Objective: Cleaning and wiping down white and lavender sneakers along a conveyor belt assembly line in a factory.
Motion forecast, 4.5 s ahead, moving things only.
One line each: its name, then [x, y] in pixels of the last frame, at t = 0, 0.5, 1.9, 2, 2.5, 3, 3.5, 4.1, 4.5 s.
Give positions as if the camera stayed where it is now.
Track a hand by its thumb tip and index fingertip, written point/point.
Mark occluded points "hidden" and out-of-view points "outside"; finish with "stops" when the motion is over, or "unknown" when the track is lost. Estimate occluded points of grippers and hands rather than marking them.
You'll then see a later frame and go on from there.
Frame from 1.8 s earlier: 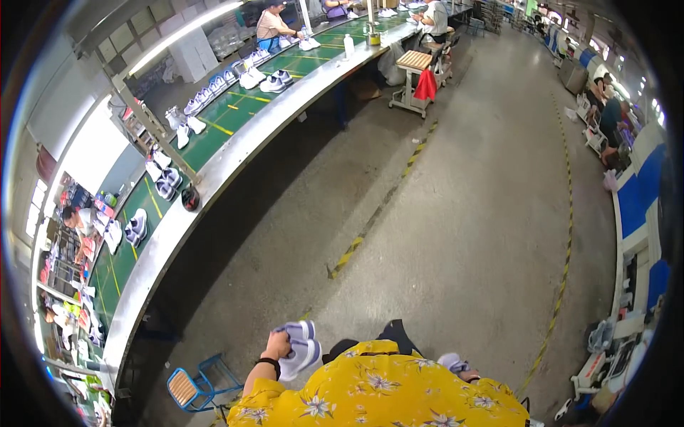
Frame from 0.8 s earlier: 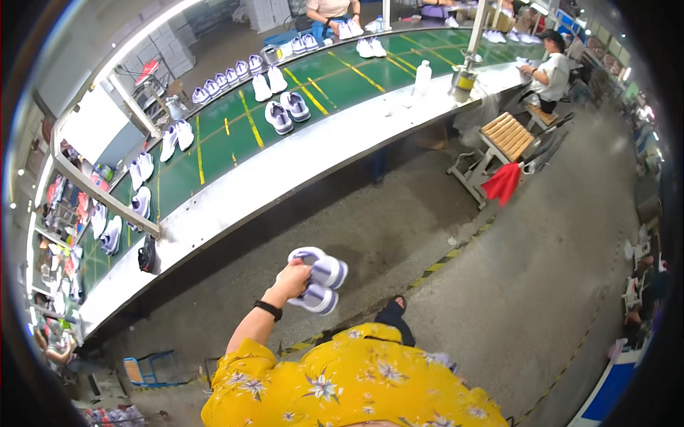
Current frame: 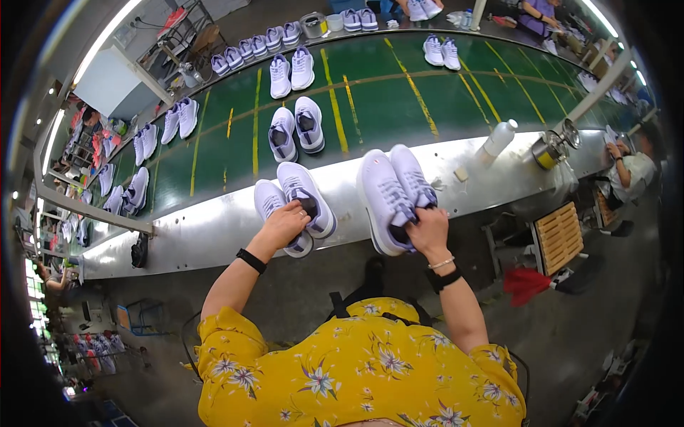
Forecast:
lavender and white sneaker: [383, 202] [398, 162] stops
lavender and white sneaker: [413, 185] [397, 170] [418, 165] [419, 166] [431, 168] [434, 180] [437, 185] [438, 178] [435, 178]
tiny red arrow sticker: hidden hidden [422, 140] [424, 141] [440, 144] [442, 140] [444, 147] [443, 142] hidden
left hand: [303, 224]/[305, 222] [318, 229]/[325, 222] [415, 194]/[402, 162] [417, 198]/[404, 163] [421, 182]/[398, 155] [431, 169]/[414, 170] [437, 172]/[416, 173] [438, 167]/[418, 168] [430, 167]/[416, 171]
right hand: [405, 222]/[414, 220] [412, 193]/[409, 188] [430, 143]/[417, 131] [432, 143]/[418, 131] [447, 143]/[429, 132] [450, 143]/[447, 129] [448, 150]/[446, 141] [445, 144]/[444, 137] [446, 129]/[440, 120]

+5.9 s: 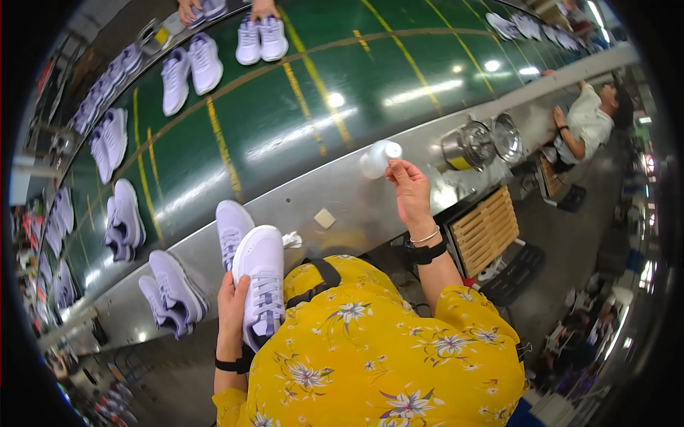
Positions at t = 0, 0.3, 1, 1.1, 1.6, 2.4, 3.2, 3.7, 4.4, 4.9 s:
lavender and white sneaker: [261, 284] [259, 275] [257, 268] [257, 268] [260, 270] [270, 282] [283, 241] [279, 241] stops
small white wiping cloth: [292, 240] [292, 240] [292, 240] [292, 240] [292, 240] hidden [310, 196] [301, 201] [284, 210] [289, 203]
tiny red arrow sticker: [391, 163] [474, 166] hidden hidden hidden hidden hidden hidden hidden hidden
left hand: [245, 277]/[248, 270] [242, 268]/[246, 260] [240, 262]/[245, 257] [240, 262]/[245, 257] [242, 265]/[247, 259] [260, 275]/[252, 263] [310, 261]/[280, 229] [298, 256]/[288, 230] stops
right hand: [392, 165]/[386, 164] [475, 165]/[473, 164] [486, 167]/[486, 169] [486, 167]/[487, 169] [492, 171]/[496, 170] [296, 243]/[288, 239] [314, 199]/[310, 193] [311, 202]/[302, 200] [298, 207]/[287, 208] [304, 201]/[291, 200]

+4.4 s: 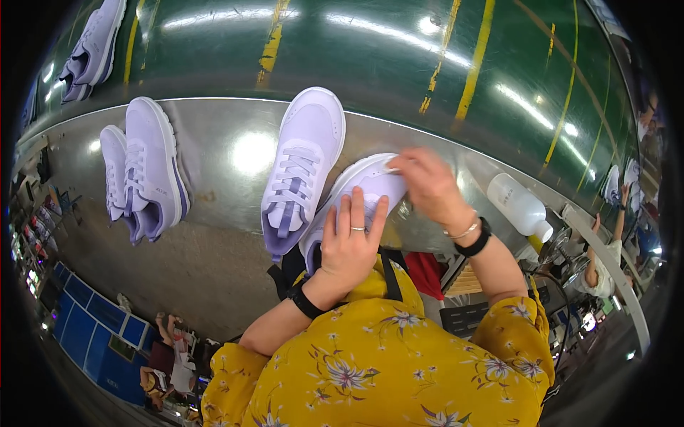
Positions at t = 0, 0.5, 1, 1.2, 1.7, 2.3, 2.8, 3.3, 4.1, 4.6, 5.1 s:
lavender and white sneaker: [115, 176] [115, 176] [115, 176] [115, 176] [115, 176] [115, 176] [115, 176] [124, 182] [178, 161] [178, 184] [160, 189]
lavender and white sneaker: [155, 168] [155, 168] [155, 168] [155, 168] [155, 168] [155, 168] [155, 168] [155, 168] [195, 146] [242, 127] [208, 156]
lavender and white sneaker: [302, 171] [302, 171] [302, 171] [302, 171] [302, 171] [236, 127] [244, 143] outside outside stops
lavender and white sneaker: [357, 203] [356, 201] [356, 207] [355, 208] [382, 267] [275, 203] [282, 172] outside outside stops
small white wiping cloth: [391, 165] [405, 163] [388, 166] [392, 168] [409, 188] [429, 211] stops
tiny red arrow sticker: hidden hidden hidden hidden hidden hidden hidden hidden hidden [298, 196] [271, 214]
left hand: [367, 227]/[382, 197] [366, 226]/[382, 198] [369, 227]/[385, 197] [365, 225]/[382, 195] [377, 247]/[396, 202] [250, 150]/[231, 124] [227, 170]/[235, 157] [123, 210]/[113, 200] [195, 195]/[171, 169] [192, 225]/[190, 186] [179, 226]/[174, 186]
right hand: [407, 172]/[397, 165] [421, 173]/[410, 161] [400, 173]/[391, 163] [405, 175]/[393, 170] [434, 189]/[433, 180] [285, 249]/[254, 231] [277, 222]/[263, 195] [316, 37]/[336, 14] [231, 173]/[231, 117] [287, 153]/[275, 144] [272, 168]/[253, 165]

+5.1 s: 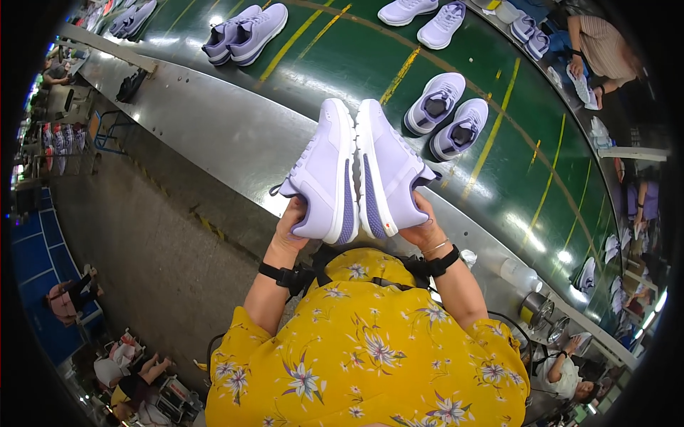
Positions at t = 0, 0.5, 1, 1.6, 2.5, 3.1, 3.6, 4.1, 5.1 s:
lavender and white sneaker: [325, 174] [293, 171] stops
lavender and white sneaker: [389, 171] [379, 180] [383, 228] [394, 258] [369, 294] [414, 236] [374, 214] [359, 205] [359, 209]
tiny red arrow sticker: [387, 224] [384, 225] [396, 219] [417, 208] [402, 208] [478, 277] [508, 307] [524, 323] hidden
left hand: [305, 210]/[313, 182] [280, 197]/[288, 167] [368, 248]/[382, 238] [393, 248]/[379, 232] [387, 258]/[365, 250] [425, 210]/[408, 200] [373, 188]/[365, 182] [366, 177]/[356, 178] [369, 183]/[361, 182]
right hand: [403, 197]/[388, 192] [401, 197]/[386, 191] [408, 182]/[379, 189] [437, 225]/[444, 220] [412, 211]/[408, 210] [488, 234]/[488, 231] [470, 295]/[474, 293] [522, 325]/[523, 325] [489, 305]/[491, 304]

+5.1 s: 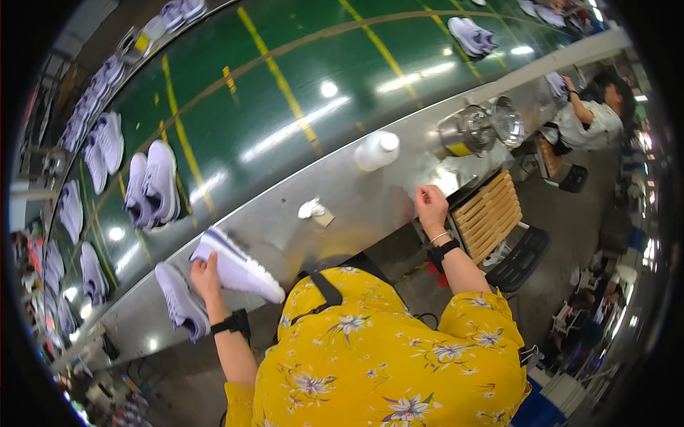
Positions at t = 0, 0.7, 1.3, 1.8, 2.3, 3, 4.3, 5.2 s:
lavender and white sneaker: [238, 267] [243, 265] [239, 262] [234, 258] [237, 256] [235, 255] [242, 260] [261, 242]
small white wiping cloth: [310, 208] [300, 212] [223, 240] [214, 236] [225, 236] [226, 237] [262, 225] [400, 139]
left hand: [213, 254]/[211, 258] [223, 251]/[220, 257] [229, 253]/[223, 261] [230, 252]/[223, 258] [234, 251]/[227, 258] [233, 252]/[225, 257] [232, 253]/[224, 258] [243, 224]/[235, 230]
right hand: [421, 190]/[422, 187] [304, 211]/[300, 207] [226, 242]/[223, 238] [221, 238]/[216, 233] [230, 236]/[225, 232] [232, 238]/[225, 232] [262, 215]/[257, 213] [401, 140]/[400, 131]

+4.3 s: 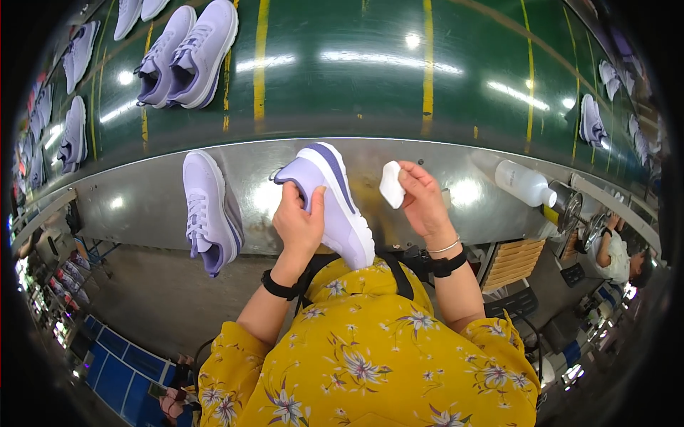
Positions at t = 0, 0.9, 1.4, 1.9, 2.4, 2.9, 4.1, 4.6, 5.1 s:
lavender and white sneaker: [331, 205] [365, 194] [362, 196] [373, 199] [375, 197] [378, 198] [380, 195] [384, 189] [388, 190]
small white wiping cloth: [392, 184] [551, 198] [538, 192] [535, 198] [539, 196] [542, 194] [396, 164] [397, 149] [403, 165]
translucent white plastic bottle: [524, 184] [524, 184] [520, 179] [520, 164] [540, 177] [514, 176] stops
left hand: [322, 190]/[304, 188] [359, 163]/[341, 163] [357, 164]/[333, 161] [370, 164]/[347, 158] [374, 163]/[352, 157] [375, 163]/[354, 160] [377, 174]/[359, 169] [382, 174]/[367, 171] [386, 175]/[371, 170]
right hand: [401, 173]/[391, 164] [550, 198]/[557, 193] [527, 184]/[541, 187] [549, 189]/[546, 181] [534, 185]/[528, 172] [538, 188]/[548, 189] [396, 168]/[398, 160] [398, 154]/[399, 148] [405, 163]/[406, 157]

